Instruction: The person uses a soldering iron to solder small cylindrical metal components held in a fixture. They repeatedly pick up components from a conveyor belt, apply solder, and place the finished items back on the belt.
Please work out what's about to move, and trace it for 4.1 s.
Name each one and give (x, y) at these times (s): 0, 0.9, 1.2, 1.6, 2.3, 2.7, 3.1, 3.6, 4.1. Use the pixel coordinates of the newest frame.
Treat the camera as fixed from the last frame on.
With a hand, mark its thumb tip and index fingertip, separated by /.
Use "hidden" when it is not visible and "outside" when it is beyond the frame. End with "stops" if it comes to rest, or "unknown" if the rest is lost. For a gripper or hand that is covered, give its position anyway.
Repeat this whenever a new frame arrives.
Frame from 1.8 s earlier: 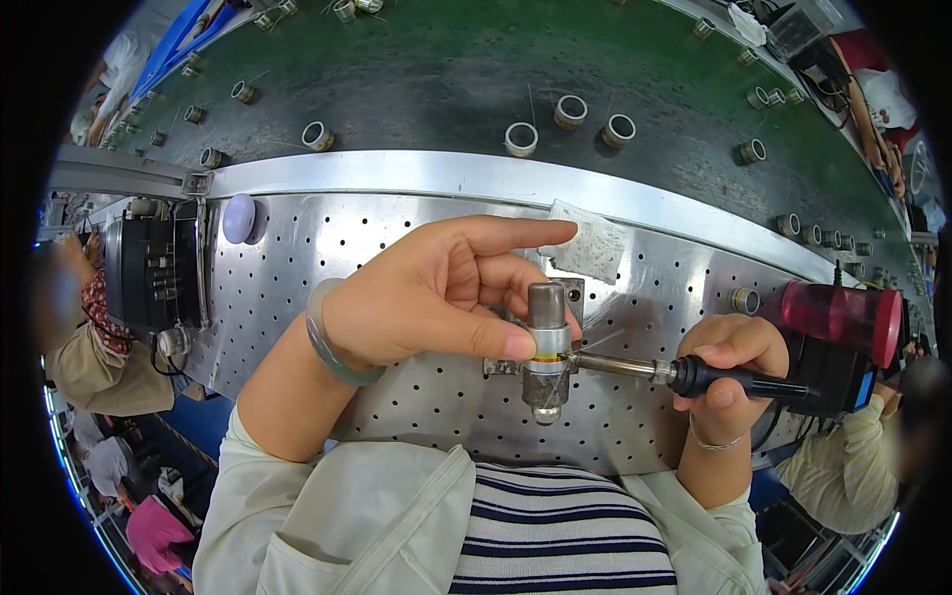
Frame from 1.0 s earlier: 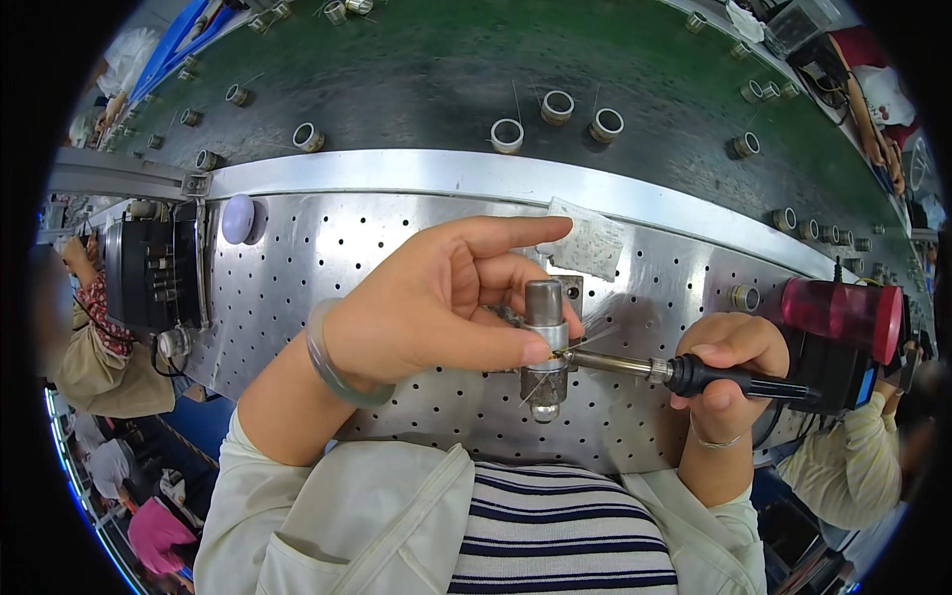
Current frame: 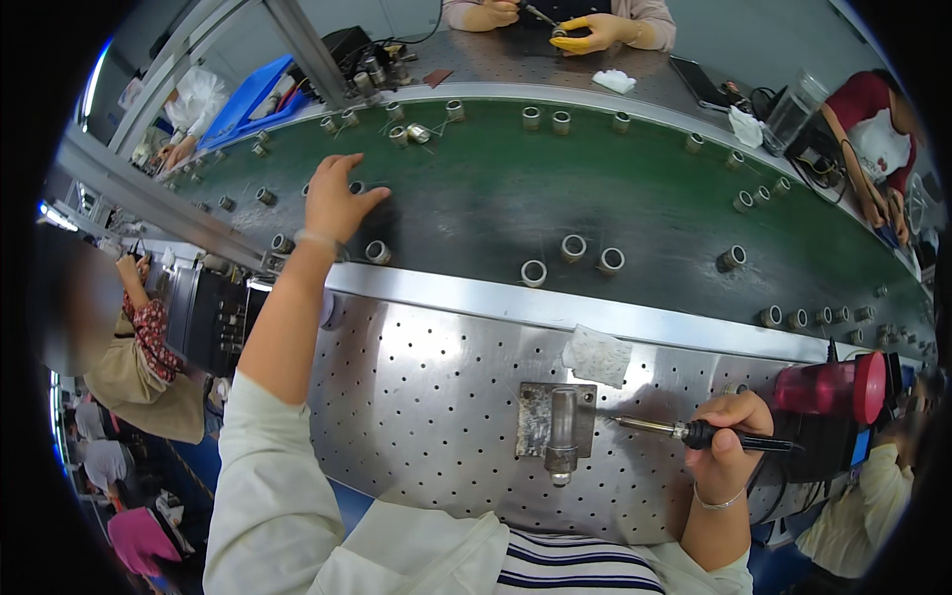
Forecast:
black-handled soldering iron: (696, 434) (701, 441) (688, 448) (677, 451) (678, 453) (676, 451) (675, 452) (685, 445) (683, 444)
small metal cylinder with wire leads: (573, 248) (575, 404) (578, 426) stops
left hand: (378, 189)/(363, 160) (564, 404)/(579, 391) (568, 425)/(598, 374) (562, 437)/(573, 408) (564, 447)/(564, 429) (560, 434)/(590, 397) (576, 438)/(606, 354) (566, 435)/(599, 360) (566, 434)/(598, 356)
right hand: (722, 436)/(716, 419) (721, 439)/(719, 426) (706, 449)/(708, 435) (692, 458)/(696, 435) (688, 466)/(698, 435) (685, 466)/(697, 436) (682, 465)/(693, 436) (702, 455)/(705, 429) (701, 452)/(702, 428)

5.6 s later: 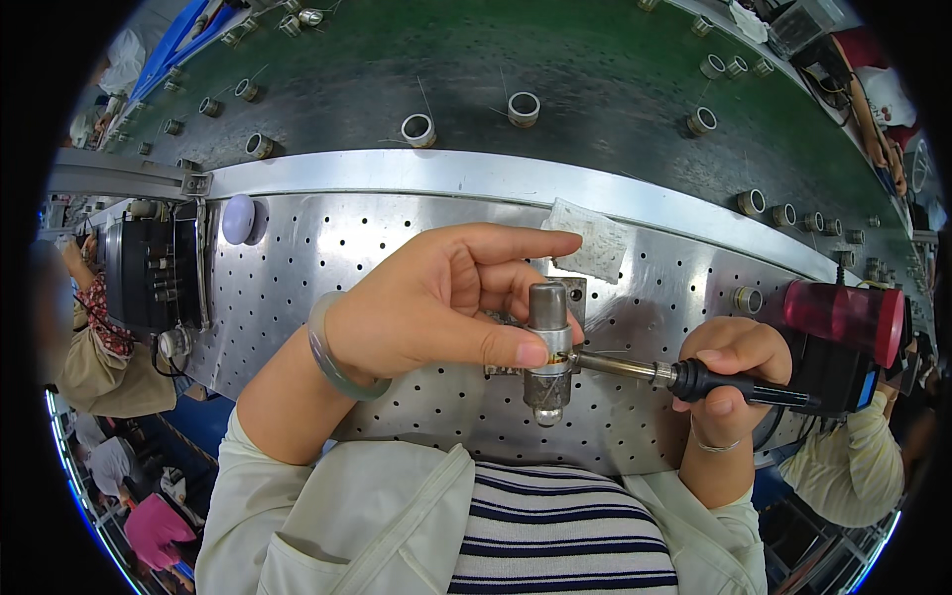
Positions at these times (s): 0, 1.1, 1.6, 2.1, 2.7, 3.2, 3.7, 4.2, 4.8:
black-handled soldering iron: (690, 379) (694, 377) (721, 364) (728, 343) (749, 343) (720, 362) (718, 356) (716, 360) (694, 377)
small metal cylinder with wire leads: (550, 348) (551, 347) (548, 350) (271, 61) (277, 54) stops
small metal cylinder with wire leads: (522, 109) (522, 109) (522, 109) (522, 109) (571, 221) (577, 274) (551, 260) (561, 331) (562, 342)
left hand: (541, 362)/(573, 244) (548, 359)/(571, 244) (538, 357)/(581, 244) (296, 71)/(283, 46) (550, 223)/(559, 198) (541, 314)/(555, 272) (525, 274)/(541, 259) (529, 332)/(559, 263) (538, 353)/(553, 284)
right hand: (700, 404)/(715, 357) (713, 400)/(719, 355) (752, 375)/(738, 341) (765, 344)/(744, 324) (788, 343)/(764, 331) (754, 362)/(740, 343) (750, 354)/(737, 336) (744, 357)/(735, 340) (719, 389)/(717, 353)

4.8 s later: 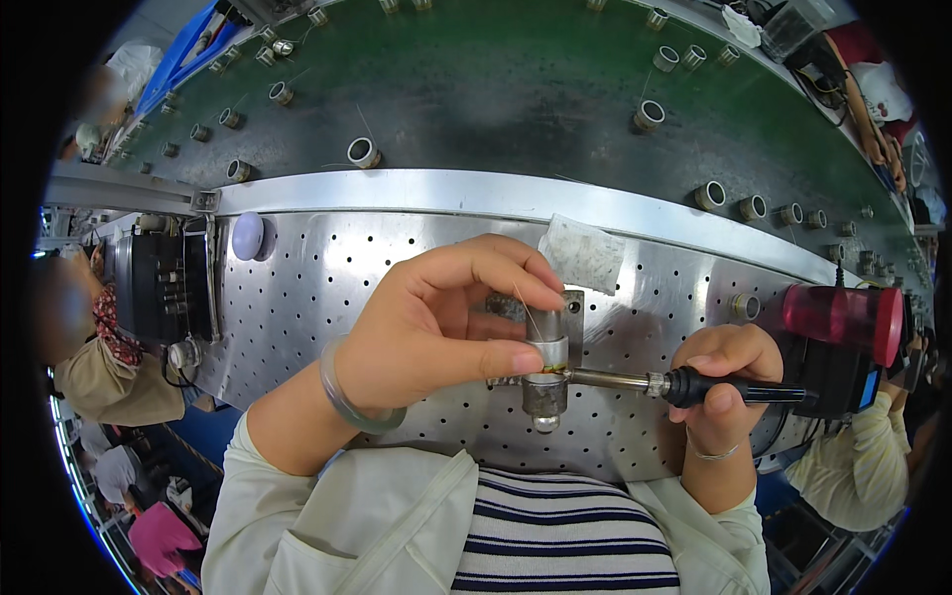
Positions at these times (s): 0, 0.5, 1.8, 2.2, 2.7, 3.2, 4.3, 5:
black-handled soldering iron: (684, 387) (682, 390) (686, 388) (682, 389) (681, 387) (693, 381) (678, 384) (696, 370)
left hand: (531, 367)/(544, 302) (528, 385)/(531, 355) (530, 385)/(528, 359) (525, 382)/(531, 357) (540, 363)/(579, 269) (538, 370)/(574, 259) (531, 354)/(534, 346) (487, 274)/(516, 196)
right hand: (709, 398)/(707, 363) (705, 409)/(708, 367) (701, 409)/(710, 365) (694, 409)/(704, 366) (686, 406)/(701, 364) (711, 398)/(717, 361) (685, 398)/(699, 366) (713, 373)/(716, 356)

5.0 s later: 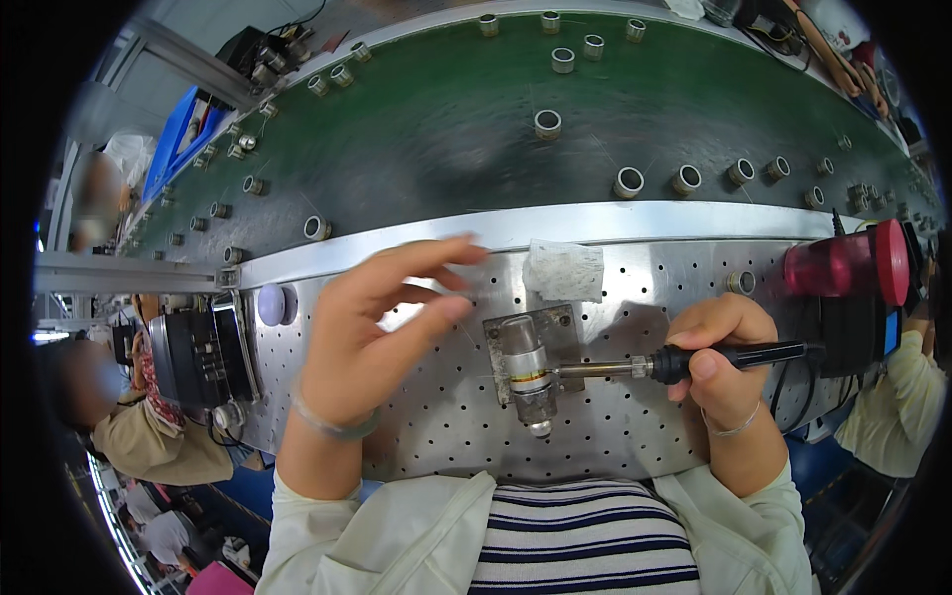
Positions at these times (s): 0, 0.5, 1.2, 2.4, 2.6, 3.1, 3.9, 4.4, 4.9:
black-handled soldering iron: (669, 364) (673, 370) (675, 370) (683, 368) (682, 369) (713, 350) (682, 283) (669, 253) (644, 260)
small metal cylinder with wire leads: (527, 369) (527, 369) (536, 370) (548, 366) (548, 366) (548, 366) (773, 362) (894, 381) hidden
left hand: (456, 315)/(468, 242) (513, 339)/(538, 271) (526, 375)/(550, 289) (542, 378)/(561, 279) (544, 375)/(562, 275) (537, 367)/(568, 266) (737, 387)/(775, 298) (859, 383)/(869, 374) (857, 442)/(859, 430)
right hand: (687, 364)/(689, 347) (694, 372)/(693, 349) (689, 383)/(698, 348) (696, 390)/(701, 344) (698, 385)/(702, 344) (736, 349)/(728, 325) (657, 276)/(663, 283) (637, 239)/(645, 257) (638, 249)/(644, 262)

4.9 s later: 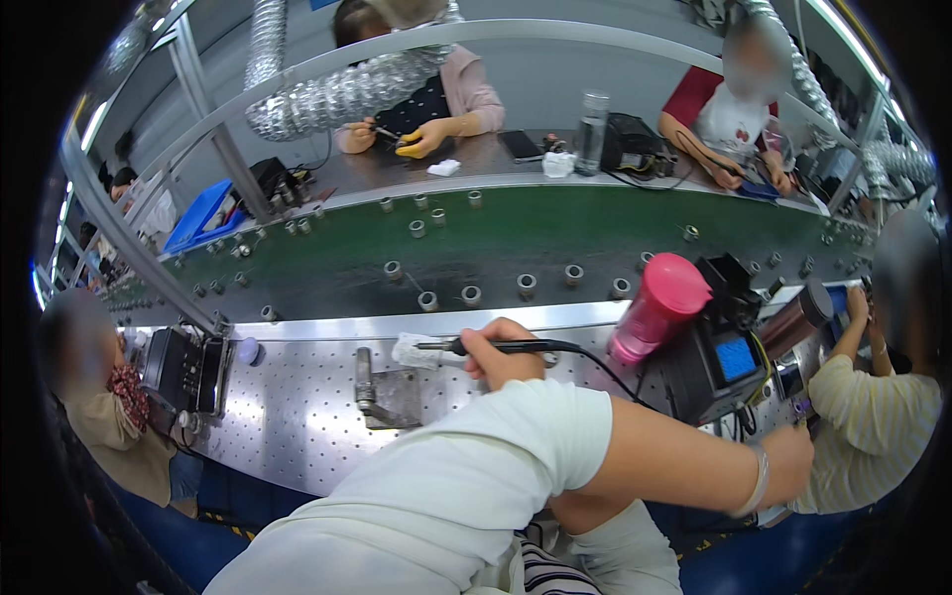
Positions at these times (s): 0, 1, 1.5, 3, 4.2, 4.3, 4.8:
black-handled soldering iron: (466, 345) (489, 348) (492, 345) (453, 382) (444, 383) stops
small metal cylinder with wire leads: (393, 271) (343, 309) (421, 305) (376, 385) stops
left hand: (767, 484)/(768, 473) (357, 313)/(357, 283) (425, 316)/(421, 296) (356, 375)/(398, 333) (363, 392)/(359, 376) (363, 393)/(360, 377) (363, 382)/(381, 358)
right hand: (458, 337)/(468, 348) (500, 336)/(506, 349) (503, 333)/(508, 344) (459, 371)/(471, 370) (447, 384)/(457, 368) stops

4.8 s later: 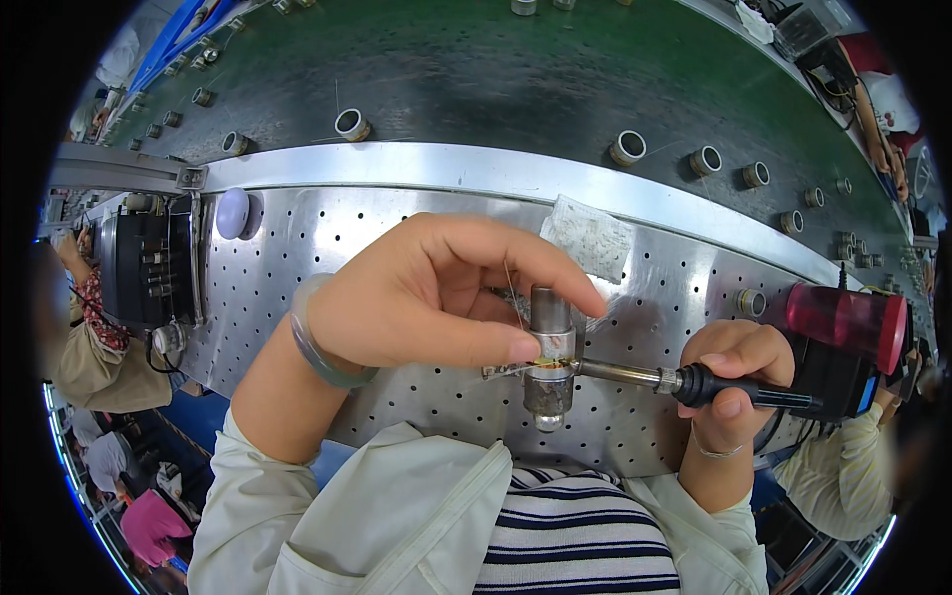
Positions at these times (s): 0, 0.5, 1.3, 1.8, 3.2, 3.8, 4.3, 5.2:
black-handled soldering iron: (695, 384) (694, 390) (694, 375) (696, 378) (710, 375) (727, 340) (735, 330) (737, 346)
small metal cylinder with wire leads: (552, 353) (551, 354) (553, 349) (553, 351) (561, 350) (241, 66) (234, 74) (234, 74)
left hand: (534, 356)/(580, 302) (550, 368)/(595, 247) (541, 363)/(576, 248) (541, 363)/(579, 245) (548, 358)/(591, 241) (259, 75)/(250, 58) (549, 103)/(556, 76) (389, 27)/outside
right hand: (714, 408)/(722, 359) (705, 416)/(721, 367) (723, 401)/(722, 353) (721, 399)/(721, 354) (741, 384)/(736, 350) (763, 339)/(742, 323) (758, 331)/(747, 324) (772, 340)/(753, 332)

